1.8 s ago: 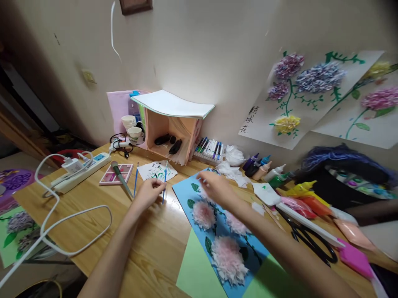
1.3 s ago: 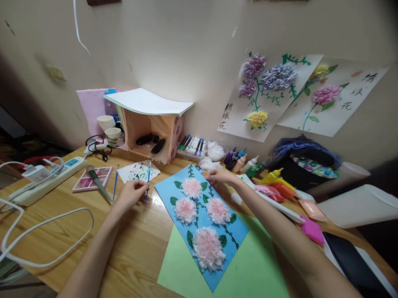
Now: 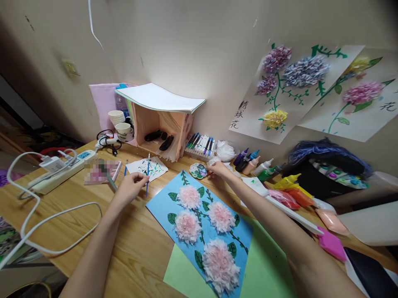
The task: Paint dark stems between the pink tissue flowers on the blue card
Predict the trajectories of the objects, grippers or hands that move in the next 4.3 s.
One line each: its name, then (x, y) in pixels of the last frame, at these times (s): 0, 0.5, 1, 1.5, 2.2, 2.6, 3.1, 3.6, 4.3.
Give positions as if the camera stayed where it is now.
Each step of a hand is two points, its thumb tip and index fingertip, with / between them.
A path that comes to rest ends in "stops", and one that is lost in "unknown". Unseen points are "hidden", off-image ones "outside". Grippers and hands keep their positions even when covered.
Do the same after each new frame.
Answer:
blue paintbrush with green-stained tip: (148, 174) (153, 177) (165, 174) (217, 158) (235, 152) (234, 152) (242, 155) (245, 155) (255, 150)
paint-stained white tissue: (147, 169) (147, 169) (147, 169) (151, 172) (193, 164) (193, 167) (195, 165) (197, 168) (188, 159)
left hand: (153, 177)/(148, 181) (155, 182)/(152, 188) (144, 175)/(144, 179) (139, 166)/(134, 164) (191, 141)/(184, 148) (191, 136)/(195, 147) (202, 152)/(195, 147) (204, 158)/(194, 151) (192, 146)/(186, 142)
right hand: (202, 167)/(203, 168) (183, 168)/(181, 168) (166, 173)/(165, 176) (211, 160)/(205, 158) (248, 149)/(239, 149) (245, 147)/(234, 149) (245, 151)/(234, 152) (250, 150)/(238, 152) (267, 143)/(257, 151)

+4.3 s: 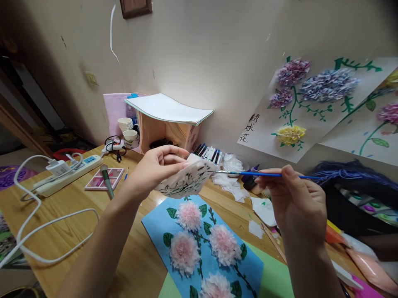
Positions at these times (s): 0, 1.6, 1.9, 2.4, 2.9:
blue paintbrush with green-stained tip: (267, 175) (275, 193) (272, 185) (274, 187) (284, 192)
paint-stained white tissue: (188, 177) (199, 187) (196, 184) (198, 180) (198, 180)
left hand: (192, 163)/(187, 157) (198, 167)/(193, 157) (201, 161)/(202, 153) (202, 174)/(205, 157) (201, 175)/(206, 160)
right hand: (282, 168)/(269, 176) (276, 192)/(258, 190) (275, 184)/(259, 180) (271, 185)/(259, 181) (281, 186)/(265, 181)

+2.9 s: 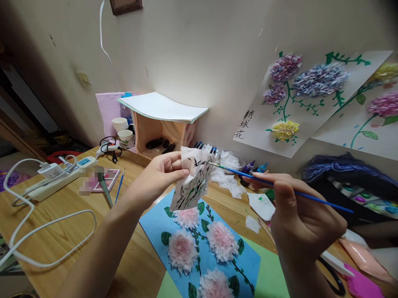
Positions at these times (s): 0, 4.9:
blue card with pink tissue flowers: (200, 247) (213, 235)
paint-stained white tissue: (192, 179) (148, 182)
left hand: (195, 173)/(201, 158) (175, 202)/(168, 204)

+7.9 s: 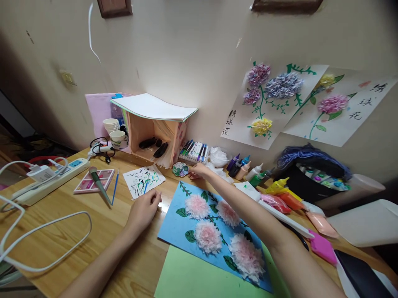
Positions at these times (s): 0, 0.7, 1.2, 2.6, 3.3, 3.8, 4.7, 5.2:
small flower-shaped paint palette: (180, 170) (176, 181) (168, 199) (164, 195) (162, 194) (157, 201) (151, 211) (151, 211)
purple paint bottle: (233, 163) (233, 163) (233, 163) (215, 159) (192, 165) (185, 174) (169, 186) (168, 186)
left hand: (160, 192)/(159, 203) (159, 186)/(165, 191) (161, 194)/(167, 193) (157, 192)/(163, 189) (155, 191)/(160, 190) (158, 194)/(158, 199) (169, 194)/(168, 184) (168, 193)/(166, 185)
right hand: (184, 168)/(185, 170) (186, 182)/(187, 185) (179, 190)/(180, 195) (220, 147)/(219, 148) (187, 169)/(190, 164) (182, 184)/(183, 177) (163, 195)/(167, 193) (162, 200)/(165, 194)

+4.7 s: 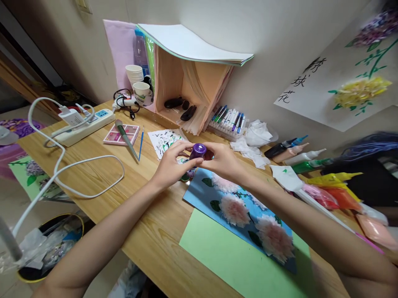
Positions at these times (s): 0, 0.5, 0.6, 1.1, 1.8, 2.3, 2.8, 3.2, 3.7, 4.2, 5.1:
purple paint bottle: (198, 151) (197, 152) (197, 151) (197, 152) (202, 150) (241, 143) (283, 141) (242, 137) (236, 137) (236, 138) (236, 143)
blue paint bottle: (296, 142) (296, 142) (296, 142) (296, 142) (296, 142) (296, 142) (296, 142) (297, 136) (302, 134) (247, 139) (196, 154)
left hand: (203, 160)/(201, 149) (201, 158)/(199, 150) (200, 158)/(201, 151) (199, 158)/(202, 153) (194, 149)/(198, 143) (221, 156)/(217, 152) (303, 134)/(281, 136) (250, 141)/(244, 138) (246, 144)/(240, 137) (259, 130)/(248, 146) (205, 164)/(190, 157)
right hand: (194, 160)/(197, 159) (192, 165)/(195, 159) (193, 164)/(197, 161) (193, 163)/(200, 161) (193, 161)/(198, 152) (248, 143)/(242, 140) (307, 137)/(284, 142) (314, 126)/(314, 123) (322, 127)/(318, 128) (287, 159)/(269, 162) (188, 168)/(189, 161)

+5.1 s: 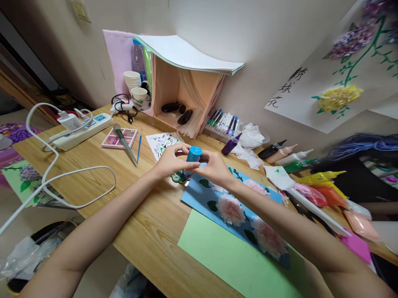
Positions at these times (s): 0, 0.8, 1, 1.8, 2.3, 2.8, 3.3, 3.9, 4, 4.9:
blue paint bottle: (193, 156) (194, 157) (194, 157) (195, 156) (195, 157) (195, 157) (195, 158) (211, 152) (218, 152) (257, 166)
left hand: (201, 166)/(187, 159) (200, 170)/(190, 161) (201, 170)/(191, 162) (201, 169)/(190, 163) (201, 169)/(188, 164) (202, 169)/(189, 164) (201, 168)/(186, 164) (186, 140)/(192, 146) (189, 144)/(191, 144) (287, 163)/(292, 158)
right hand: (185, 169)/(186, 163) (187, 167)/(192, 165) (187, 167)/(192, 166) (189, 165)/(190, 165) (187, 165)/(190, 165) (188, 166)/(192, 166) (189, 166)/(191, 166) (203, 154)/(206, 156) (214, 148)/(215, 154) (275, 177)/(249, 157)

